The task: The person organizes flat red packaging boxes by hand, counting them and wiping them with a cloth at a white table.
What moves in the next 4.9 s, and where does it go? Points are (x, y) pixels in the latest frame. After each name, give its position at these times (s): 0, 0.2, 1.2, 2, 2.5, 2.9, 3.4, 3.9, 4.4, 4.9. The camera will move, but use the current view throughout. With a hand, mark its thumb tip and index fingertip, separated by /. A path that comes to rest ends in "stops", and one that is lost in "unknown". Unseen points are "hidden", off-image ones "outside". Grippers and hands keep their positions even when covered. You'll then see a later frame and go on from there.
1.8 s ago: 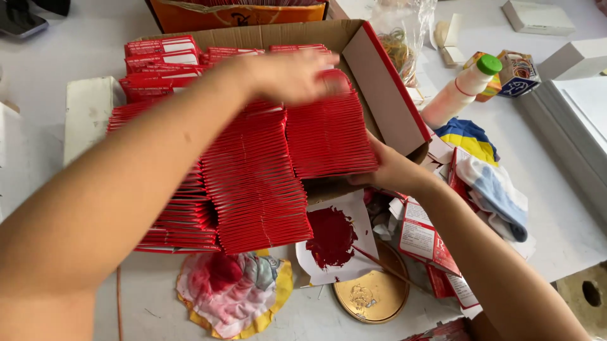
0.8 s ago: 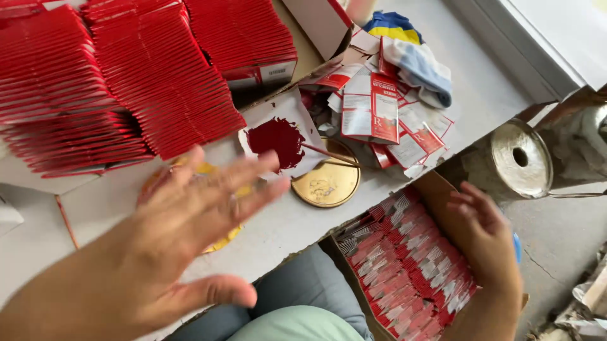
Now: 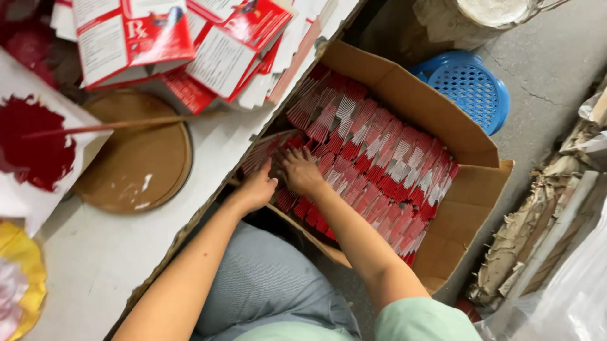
left hand: (278, 177)/(270, 157) (278, 168)/(268, 145) (278, 200)/(268, 194) (274, 181)/(278, 176) (291, 183)/(277, 176) (289, 184)/(278, 178) (293, 177)/(284, 170) (293, 179)/(285, 175) (287, 173)/(283, 180) (253, 179)/(250, 170)
right hand: (281, 169)/(280, 153) (296, 172)/(298, 158) (294, 182)/(289, 170) (303, 186)/(303, 171) (303, 185)/(303, 168) (304, 184)/(304, 166) (309, 182)/(306, 162) (308, 183)/(306, 162) (310, 164)/(303, 147) (349, 165)/(351, 151)

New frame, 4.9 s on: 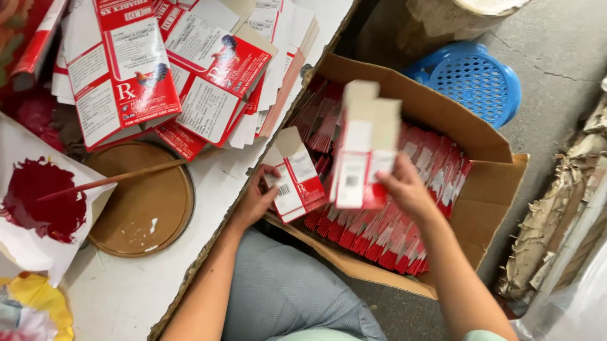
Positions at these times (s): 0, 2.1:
right hand: (373, 174)/(374, 159) (305, 174)/(306, 169)

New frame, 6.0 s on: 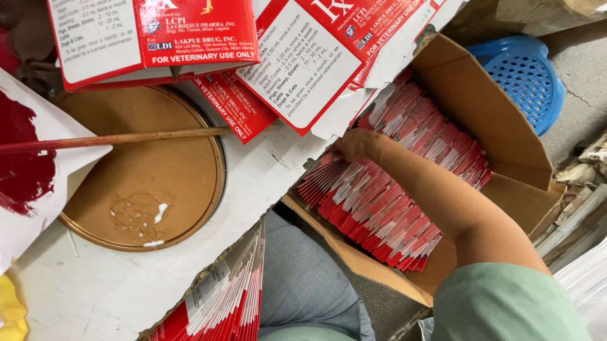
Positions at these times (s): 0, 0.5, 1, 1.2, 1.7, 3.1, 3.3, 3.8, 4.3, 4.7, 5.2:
fanned stack of flat red and white boxes: hidden hidden (232, 297) (236, 302) (295, 314) hidden hidden hidden hidden hidden hidden
right hand: (332, 160)/(326, 152) (326, 157)/(320, 151) (379, 173)/(382, 163) (390, 202)/(393, 181) (482, 251)/(470, 222) unknown

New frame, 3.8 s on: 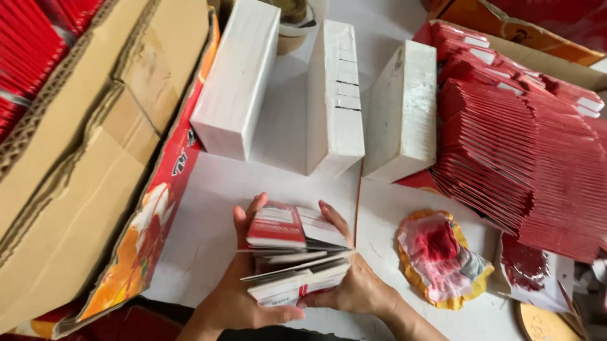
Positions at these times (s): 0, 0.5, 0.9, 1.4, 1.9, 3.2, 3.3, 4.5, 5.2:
fanned stack of flat red and white boxes: (296, 256) (300, 247) (295, 250) (293, 270) (283, 284) (284, 261) (284, 264) (299, 283) (283, 250)
left hand: (297, 320)/(246, 205) (294, 298)/(244, 198) (298, 309)/(254, 197) (305, 286)/(281, 216) (305, 296)/(273, 214) (267, 162)/(296, 184) (278, 160)/(299, 195) (293, 174)/(303, 201) (282, 162)/(312, 178)
right hand: (300, 309)/(294, 240) (315, 338)/(345, 205) (288, 319)/(343, 190) (274, 319)/(288, 217) (276, 320)/(243, 241) outside/(287, 211) outside/(255, 237) (329, 340)/(314, 340) (282, 304)/(287, 223)

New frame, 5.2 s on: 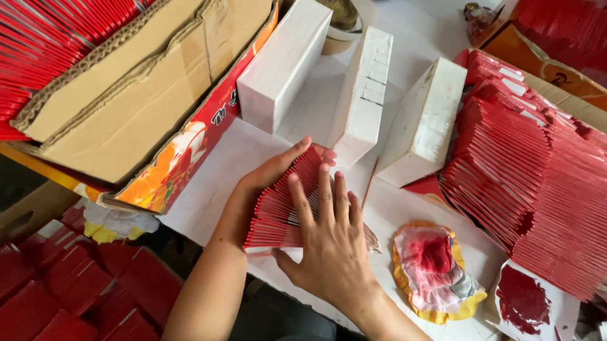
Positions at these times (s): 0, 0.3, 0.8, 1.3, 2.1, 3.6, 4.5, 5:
fanned stack of flat red and white boxes: (289, 208) (301, 214) (295, 211) (294, 219) (296, 229) (296, 222) (270, 221) (307, 217)
left hand: (306, 137)/(328, 158) (300, 136)/(311, 169) (301, 133)/(313, 162) (288, 147)/(303, 170) (236, 309)/(251, 186) (284, 267)/(237, 189) (267, 242)/(234, 186) (318, 298)/(322, 153)
right hand: (278, 251)/(298, 175) (328, 250)/(361, 198) (310, 253)/(345, 217) (306, 259)/(354, 215) (312, 261)/(352, 208) (397, 204)/(335, 194) (340, 300)/(342, 182) (285, 269)/(335, 165)

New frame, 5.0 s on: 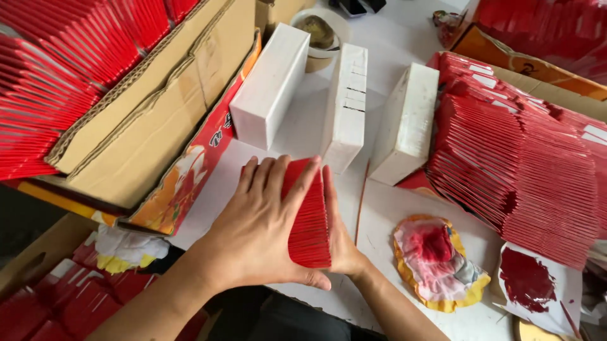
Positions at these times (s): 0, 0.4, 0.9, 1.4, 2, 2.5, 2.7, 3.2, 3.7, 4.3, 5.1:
fanned stack of flat red and white boxes: (305, 216) (304, 255) (325, 338) (332, 280) (295, 257) (353, 275) (366, 282) (369, 291) (383, 283) (363, 298) (364, 295)
red-stained cloth with yellow edge: (438, 261) (438, 261) (438, 261) (438, 261) (438, 261) (438, 261) (438, 261) (438, 261) (438, 261) (438, 261) (456, 261)
thin wooden stick: (361, 204) (361, 204) (361, 204) (361, 204) (361, 211) (372, 181) (387, 182) stops
left hand: (325, 289)/(310, 155) (324, 230)/(314, 147) outside/(304, 276) (315, 331)/(316, 215) (265, 302)/(270, 201) (314, 286)/(365, 214) (334, 273)/(392, 220) (329, 280)/(384, 236) (333, 218)/(361, 215) (390, 248)/(396, 266) (394, 248)/(406, 268)
right hand: (292, 267)/(327, 167) (300, 271)/(319, 198) outside/(367, 276) (343, 309)/(364, 223) (367, 250)/(354, 238) (383, 210)/(378, 202) (404, 288)/(396, 257) (405, 310)/(413, 266) (402, 303)/(414, 248) (461, 247)/(466, 225) (480, 256)/(466, 238)

